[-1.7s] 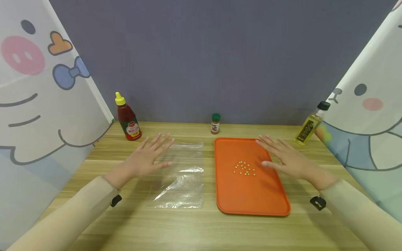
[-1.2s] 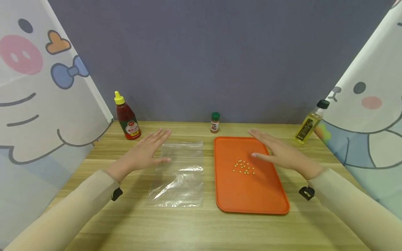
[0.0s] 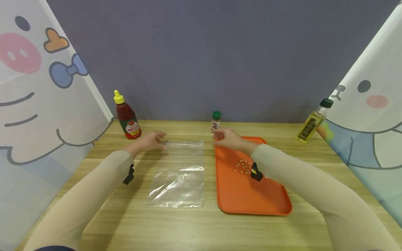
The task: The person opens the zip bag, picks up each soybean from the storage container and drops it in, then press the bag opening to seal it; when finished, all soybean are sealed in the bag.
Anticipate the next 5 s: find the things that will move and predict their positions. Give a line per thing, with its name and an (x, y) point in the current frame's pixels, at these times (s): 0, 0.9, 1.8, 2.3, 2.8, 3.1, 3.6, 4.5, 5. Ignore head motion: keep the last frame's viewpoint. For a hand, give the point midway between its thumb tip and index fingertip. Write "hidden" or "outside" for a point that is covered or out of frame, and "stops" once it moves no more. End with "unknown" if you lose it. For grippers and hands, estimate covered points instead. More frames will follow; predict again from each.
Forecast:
left hand: (163, 141) (161, 147) (163, 142) (164, 142) (165, 148) (165, 150) (176, 149) (180, 147) (180, 147)
right hand: (211, 138) (203, 146) (198, 143) (201, 138) (201, 144) (198, 146) (198, 148) (196, 146) (188, 145)

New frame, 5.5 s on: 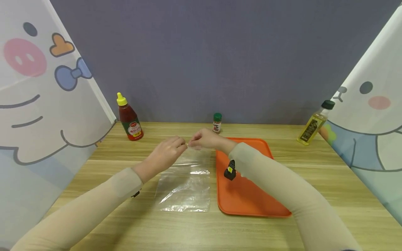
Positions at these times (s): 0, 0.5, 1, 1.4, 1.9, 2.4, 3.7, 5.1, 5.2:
clear plastic zip bag: (185, 178) (183, 178) (180, 177) (180, 176) (184, 171) (188, 176) (183, 173) (183, 170) (183, 169)
left hand: (182, 149) (181, 147) (182, 147) (183, 149) (186, 157) (190, 170) (185, 158) (173, 145) (174, 145)
right hand: (187, 147) (186, 147) (186, 148) (188, 143) (191, 139) (193, 135) (193, 141) (198, 142) (197, 142)

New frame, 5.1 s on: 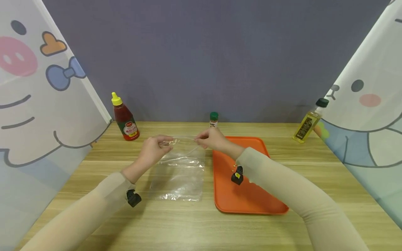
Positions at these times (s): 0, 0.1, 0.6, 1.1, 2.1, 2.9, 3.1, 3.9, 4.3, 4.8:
soybean: hidden hidden hidden hidden (253, 169) (253, 168) (252, 168) (244, 151) (226, 138) (203, 129)
right hand: (194, 142) (194, 141) (195, 138) (212, 136) (254, 164) (254, 171) (253, 171) (244, 153) (225, 140) (201, 130)

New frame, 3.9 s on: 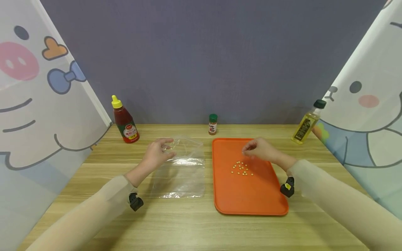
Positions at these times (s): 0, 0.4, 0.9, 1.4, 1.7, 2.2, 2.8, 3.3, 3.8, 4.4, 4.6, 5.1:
soybean: (243, 153) (225, 140) (203, 132) (189, 133) hidden hidden hidden hidden hidden hidden hidden hidden
soybean: (247, 165) (247, 165) (247, 165) (247, 165) (247, 165) (247, 165) (247, 165) (247, 165) (246, 165) (246, 165) (244, 160) (229, 145)
right hand: (244, 154) (225, 142) (201, 133) (187, 134) (187, 135) (204, 135) (234, 146) (247, 161) (247, 168) (247, 167) (245, 162) (230, 147)

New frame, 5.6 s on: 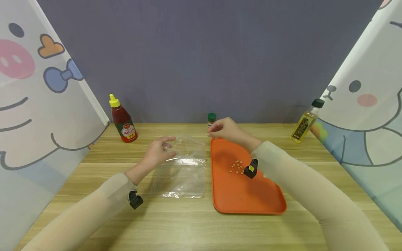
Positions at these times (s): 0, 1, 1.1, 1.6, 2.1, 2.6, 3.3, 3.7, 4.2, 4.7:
soybean: (209, 134) (186, 142) (186, 142) (186, 146) (187, 149) (187, 153) stops
right hand: (207, 135) (185, 144) (184, 144) (185, 140) (200, 136) (226, 147) (251, 172) (252, 176) (252, 177) (251, 174)

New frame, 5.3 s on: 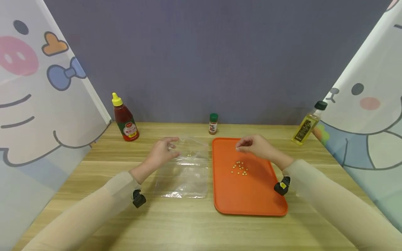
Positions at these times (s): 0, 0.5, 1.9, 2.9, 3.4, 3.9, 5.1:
soybean: (237, 149) (214, 135) hidden hidden hidden hidden hidden
right hand: (237, 151) (214, 137) (195, 137) (234, 151) (249, 165) (249, 173) (247, 171)

